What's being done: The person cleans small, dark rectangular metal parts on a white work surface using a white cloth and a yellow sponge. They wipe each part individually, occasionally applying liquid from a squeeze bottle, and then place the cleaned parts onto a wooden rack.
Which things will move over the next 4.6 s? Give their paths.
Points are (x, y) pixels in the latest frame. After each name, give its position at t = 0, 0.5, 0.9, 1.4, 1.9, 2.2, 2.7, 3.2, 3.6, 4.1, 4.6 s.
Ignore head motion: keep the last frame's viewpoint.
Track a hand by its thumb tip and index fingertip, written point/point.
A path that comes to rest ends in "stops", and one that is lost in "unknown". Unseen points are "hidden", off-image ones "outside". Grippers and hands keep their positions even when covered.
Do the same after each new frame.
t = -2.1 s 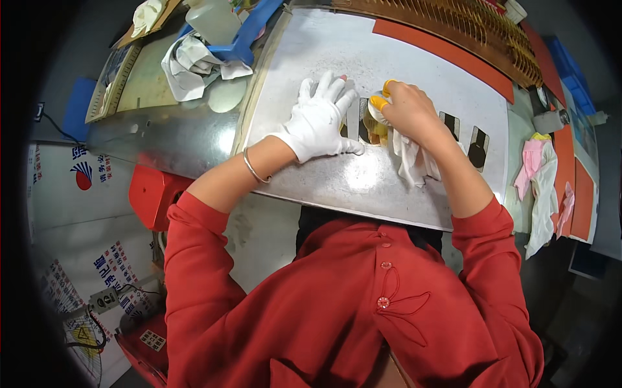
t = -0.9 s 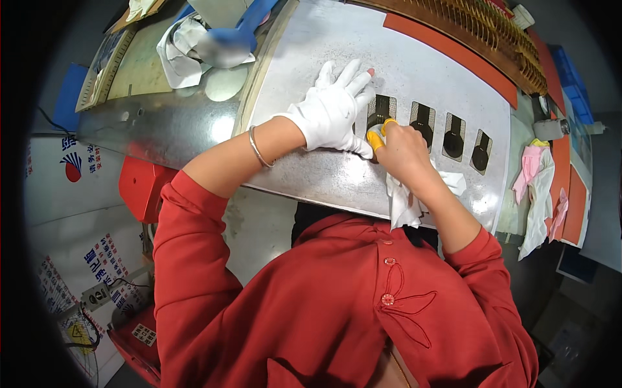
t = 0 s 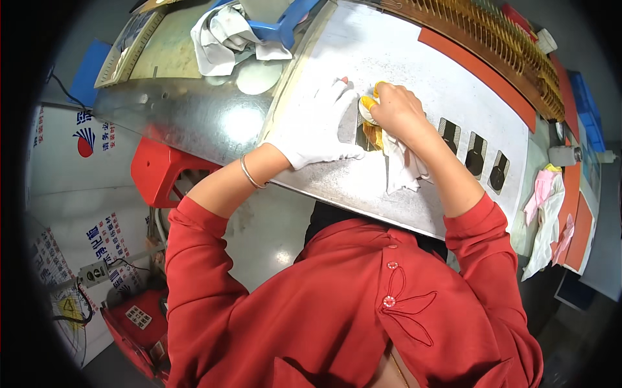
white wiping cloth wrapped around a round pad: (394, 153) (394, 169) (390, 194) (388, 232) (508, 252) (504, 251) stops
dark gold rectangular metal plate: (449, 137) (449, 137) (449, 137) (449, 137) (449, 137) (449, 137) (449, 137) (449, 137) (449, 137) (430, 152) (440, 147)
dark gold rectangular metal plate: (475, 156) (475, 156) (475, 156) (475, 156) (475, 156) (475, 156) (475, 156) (471, 169) (485, 170) (478, 163) (478, 163)
dark gold rectangular metal plate: (499, 172) (499, 172) (499, 172) (499, 172) (494, 172) (492, 189) (504, 189) (504, 181) stops
left hand: (358, 148)/(353, 93) (358, 152)/(361, 99) (352, 166)/(363, 96) (340, 162)/(366, 85) (482, 186)/(509, 152) (485, 190)/(502, 174) (502, 207)/(522, 172) (464, 178)/(488, 145) (478, 184)/(498, 154) (437, 169)/(462, 135) (440, 170)/(461, 131)
right hand: (376, 105)/(382, 102) (374, 124)/(382, 122) (363, 142)/(375, 141) (359, 200)/(368, 195) (527, 226)/(522, 222) (518, 228)/(514, 225) (521, 229)/(518, 224) (520, 230)/(517, 227) (521, 228)/(517, 225) stops

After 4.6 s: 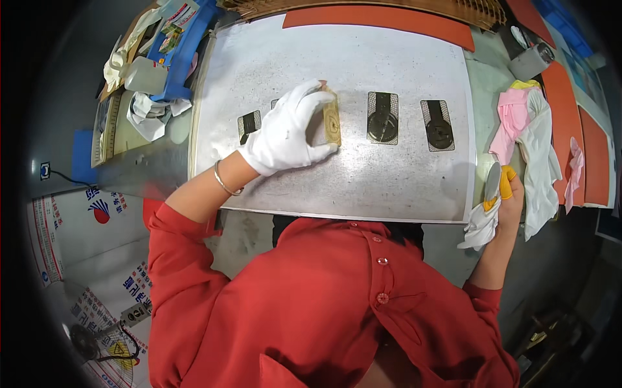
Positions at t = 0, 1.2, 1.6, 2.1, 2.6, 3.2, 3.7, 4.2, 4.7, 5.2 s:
white wiping cloth wrapped around a round pad: (484, 210) (489, 207) (491, 205) (494, 205) (500, 205) (501, 205) (499, 203) (497, 206) stops
dark gold rectangular metal plate: (250, 127) hidden (251, 144) (237, 136) (240, 145) stops
left hand: (328, 145)/(329, 95) (267, 159)/(261, 107) (249, 161)/(253, 117) (240, 161)/(228, 118) (208, 111)/(236, 101) (227, 121)/(246, 102) (220, 119)/(246, 106) (240, 111)/(257, 101) (270, 106)/(288, 91) (275, 105)/(292, 85)
right hand: (500, 174)/(496, 168) (505, 172)/(501, 166) (507, 169)/(502, 163) (511, 167)/(505, 162) (514, 169)/(511, 161) (513, 172)/(510, 164) stops

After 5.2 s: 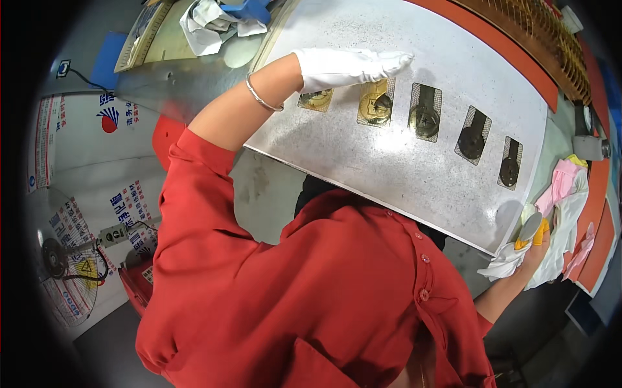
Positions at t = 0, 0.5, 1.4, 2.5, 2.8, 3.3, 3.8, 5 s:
left hand: (397, 76)/(408, 62) (442, 85)/(439, 69) (481, 102)/(477, 88) (533, 150)/(512, 125) (534, 150)/(516, 125) (543, 158)/(528, 136) unknown
right hand: (539, 225)/(537, 218) (535, 224)/(533, 217) (534, 224)/(532, 216) (531, 223)/(529, 214) (531, 222)/(528, 215) (528, 222)/(526, 216) stops

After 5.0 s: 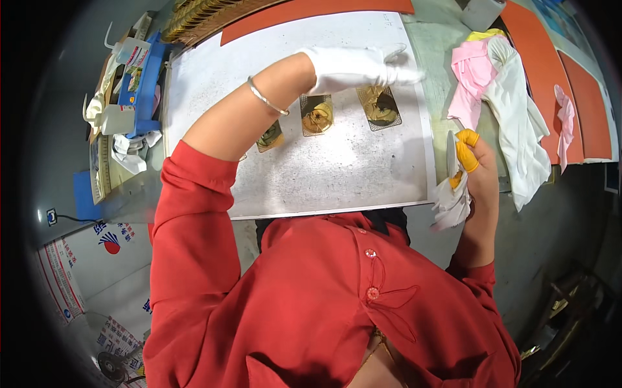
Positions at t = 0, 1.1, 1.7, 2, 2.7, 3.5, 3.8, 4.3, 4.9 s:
white wiping cloth wrapped around a round pad: (453, 189) (203, 59) (126, 81) (120, 81) (163, 90) (513, 185) (501, 151) (515, 162) (423, 140)
long white rag: (515, 118) (515, 118) (515, 118) (515, 118) (515, 118) (521, 105) (512, 111) (512, 88) (517, 114)
left hand: (423, 84)/(406, 59) (138, 143)/(110, 146) (134, 108)/(121, 108) (135, 107)/(123, 109) (121, 132)/(99, 119) (500, 109)/(521, 95) (504, 93)/(508, 88) (515, 75)/(517, 63) (362, 141)/(344, 80)
right hand: (455, 144)/(452, 143) (170, 27)/(176, 36) (105, 69)/(103, 78) (100, 71)/(99, 79) (139, 82)/(134, 94) (516, 145)/(518, 146) (500, 108)/(504, 110) (520, 129)/(527, 134) (392, 89)/(405, 83)

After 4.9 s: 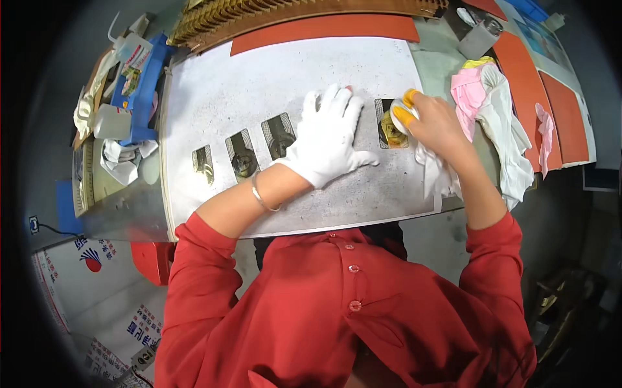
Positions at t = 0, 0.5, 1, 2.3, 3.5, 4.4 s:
white wiping cloth wrapped around a round pad: (428, 157) (415, 147) (417, 174) (370, 146) (337, 154) (335, 191)
left hand: (373, 158)/(360, 101) (383, 147)/(366, 93) (383, 149)/(376, 94) (328, 148)/(307, 99) (284, 168)/(253, 118) (287, 171)/(266, 116)
right hand: (402, 111)/(411, 106) (391, 103)/(396, 97) (390, 131)/(402, 128) (335, 107)/(345, 103) (297, 120)/(306, 109) (295, 156)/(307, 150)

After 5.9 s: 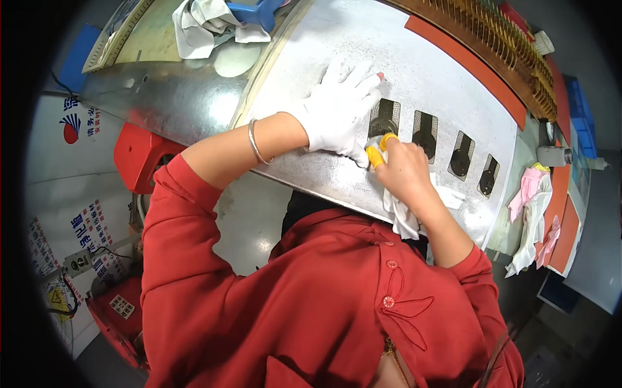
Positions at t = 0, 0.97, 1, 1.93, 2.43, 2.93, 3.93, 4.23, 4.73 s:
white wiping cloth wrapped around a round pad: (400, 202) (360, 139) (360, 142) (382, 209) (433, 238) (477, 245) (484, 246) (480, 247) (478, 245)
dark gold rectangular metal plate: (328, 109) (328, 109) (328, 109) (330, 106) (337, 109) (507, 61) hidden hidden hidden
left hand: (359, 150)/(377, 91) (315, 124)/(323, 68) (315, 124)/(325, 69) (318, 134)/(335, 70) (323, 130)/(340, 78) (491, 77)/(506, 38) (539, 103)/(538, 76) (517, 133)/(531, 94) (447, 172)/(467, 133)
right hand: (377, 154)/(388, 154) (333, 90)/(346, 89) (333, 93)/(346, 93) (360, 183)/(366, 175) (438, 209)/(436, 209) (504, 224)/(502, 221) stops

